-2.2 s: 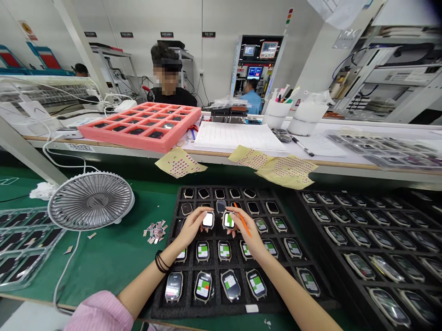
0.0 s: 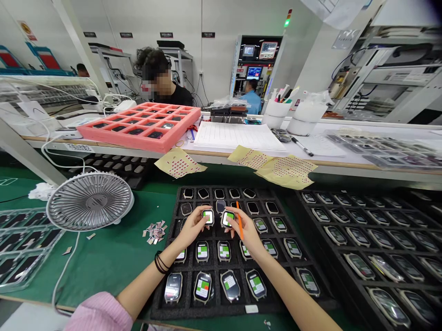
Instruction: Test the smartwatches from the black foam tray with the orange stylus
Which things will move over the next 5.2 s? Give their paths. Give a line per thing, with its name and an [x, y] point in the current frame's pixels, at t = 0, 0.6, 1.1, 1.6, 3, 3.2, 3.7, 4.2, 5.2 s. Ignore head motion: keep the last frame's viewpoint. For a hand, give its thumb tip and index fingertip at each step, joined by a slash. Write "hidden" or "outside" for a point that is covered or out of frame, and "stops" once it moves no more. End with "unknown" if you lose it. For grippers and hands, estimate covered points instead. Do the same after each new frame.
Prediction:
silver smartwatch body: [207, 217] [208, 219] [208, 219] [208, 224] [207, 222] [206, 222] [206, 219] [207, 219] [214, 223]
left hand: [210, 215]/[211, 209] [212, 217]/[213, 211] [212, 216]/[213, 211] [213, 218]/[214, 218] [209, 214]/[212, 214] [211, 215]/[211, 216] [208, 212]/[211, 212] [209, 214]/[211, 211] [214, 230]/[219, 214]

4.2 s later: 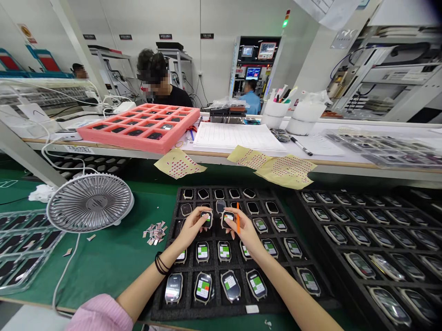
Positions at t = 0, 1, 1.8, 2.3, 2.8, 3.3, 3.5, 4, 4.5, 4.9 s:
orange stylus: [238, 220] [235, 221] [233, 222] [231, 223] [233, 222] [250, 223] [251, 223] [251, 222] [251, 221] [244, 225]
silver smartwatch body: [228, 220] [224, 223] [221, 224] [220, 224] [220, 225] [215, 220] [215, 220] [216, 221] [217, 222] [220, 224]
left hand: [209, 215]/[211, 212] [214, 230]/[219, 214] [218, 233]/[220, 215] [216, 232]/[219, 215] [216, 233]/[218, 216] [217, 231]/[213, 213] [217, 231]/[213, 214] [217, 232]/[213, 215] [218, 234]/[214, 216] [220, 235]/[217, 216]
right hand: [225, 218]/[224, 210] [222, 221]/[219, 212] [221, 223]/[217, 213] [220, 225]/[216, 212] [222, 222]/[217, 210] [249, 211]/[235, 224] [250, 212]/[236, 225] [250, 211]/[237, 224] [250, 208]/[239, 225] [242, 214]/[230, 227]

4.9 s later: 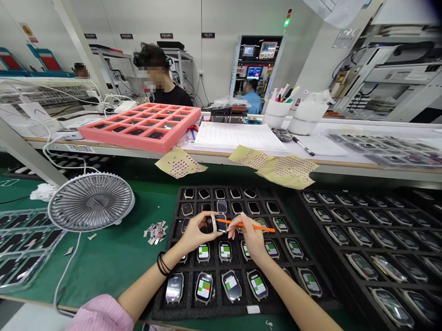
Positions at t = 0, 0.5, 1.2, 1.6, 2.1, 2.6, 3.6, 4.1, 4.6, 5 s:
left hand: [221, 235]/[218, 215] [222, 236]/[219, 217] [221, 237]/[221, 218] [222, 236]/[221, 217] [219, 230]/[218, 212] [214, 225]/[211, 206] [217, 230]/[215, 211] stops
right hand: [244, 213]/[232, 227] [243, 214]/[230, 228] [243, 215]/[232, 231] [250, 214]/[234, 225] [224, 223]/[235, 227] stops

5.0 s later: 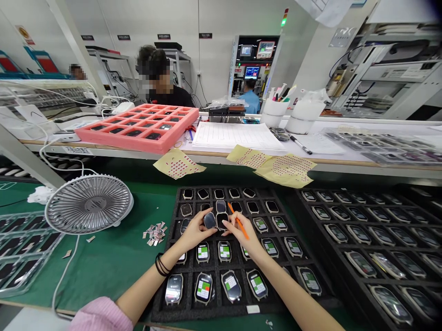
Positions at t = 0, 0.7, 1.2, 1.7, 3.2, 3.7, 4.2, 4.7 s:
silver smartwatch body: [222, 221] [221, 225] [220, 226] [220, 230] [225, 220] [226, 217] [225, 218] [219, 223]
left hand: [216, 229]/[214, 209] [215, 229]/[215, 210] [215, 228]/[217, 212] [213, 231]/[217, 213] [214, 219]/[216, 210] [216, 225]/[213, 207] [214, 225]/[212, 205] [213, 232]/[220, 214]
right hand: [224, 222]/[235, 227] [221, 224]/[233, 228] [219, 228]/[231, 230] [219, 229]/[229, 233] [227, 217]/[236, 223] [226, 220]/[236, 222] [224, 221]/[235, 224] [220, 226]/[228, 229]

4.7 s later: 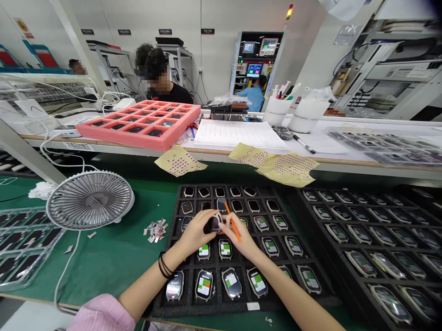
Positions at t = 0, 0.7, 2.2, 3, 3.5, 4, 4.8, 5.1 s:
orange stylus: [233, 222] [251, 227] [250, 231] [267, 220] [262, 219] [258, 205] [252, 211] [250, 211]
silver smartwatch body: [243, 223] [243, 223] [243, 223] [243, 223] [242, 224] [228, 208] [223, 214] [223, 214]
silver smartwatch body: [261, 222] [261, 222] [261, 222] [261, 222] [262, 224] [247, 208] [241, 214] [239, 213]
left hand: [214, 230]/[221, 212] [213, 232]/[221, 213] [213, 233]/[221, 214] [231, 232]/[234, 216] [241, 233]/[243, 221] [232, 214]/[229, 200] [228, 215]/[227, 208] [223, 211]/[226, 206]
right hand: [221, 224]/[229, 227] [254, 213]/[239, 232] [250, 217]/[237, 238] [264, 216]/[259, 218] [259, 215]/[253, 217] [245, 205]/[242, 198] [240, 211]/[236, 207] [240, 214]/[236, 205]

